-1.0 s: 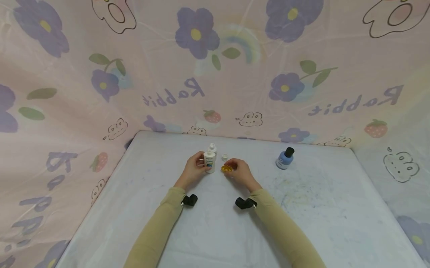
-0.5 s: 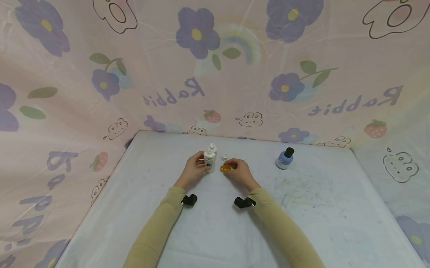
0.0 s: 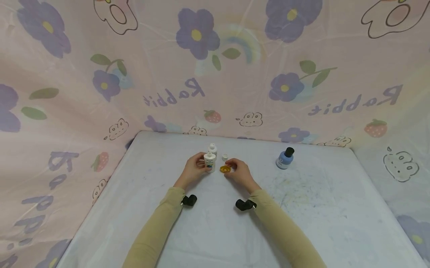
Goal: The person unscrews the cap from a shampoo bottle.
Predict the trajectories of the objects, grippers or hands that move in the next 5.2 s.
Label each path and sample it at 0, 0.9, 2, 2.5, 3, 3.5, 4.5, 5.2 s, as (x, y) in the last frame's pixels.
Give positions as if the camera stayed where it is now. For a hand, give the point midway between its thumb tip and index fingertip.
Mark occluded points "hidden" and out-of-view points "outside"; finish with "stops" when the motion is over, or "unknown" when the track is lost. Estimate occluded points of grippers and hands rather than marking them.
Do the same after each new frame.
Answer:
blue shampoo bottle with black cap: (285, 159) (285, 159) (285, 159) (285, 159) (285, 159) (286, 158) (280, 164) (263, 172)
left hand: (212, 163) (208, 180) (266, 178) (276, 171) (282, 167) (286, 167) (280, 169) (262, 176)
right hand: (227, 170) (255, 180) (302, 177) (300, 161) (294, 153) (292, 151) (287, 155) (270, 164)

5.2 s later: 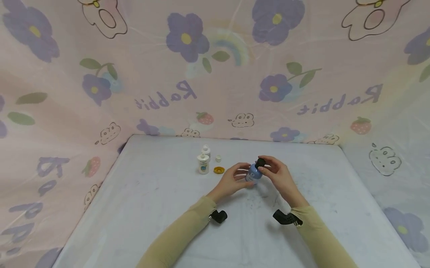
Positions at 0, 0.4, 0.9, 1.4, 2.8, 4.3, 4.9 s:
blue shampoo bottle with black cap: (255, 171) (247, 178) (241, 180) (238, 181) (231, 183) (233, 188) (234, 188)
left hand: (254, 175) (246, 182) (243, 183) (241, 184) (233, 185) (236, 190) (236, 191)
right hand: (262, 163) (254, 167) (246, 169) (244, 171) (241, 177) (242, 180) (244, 180)

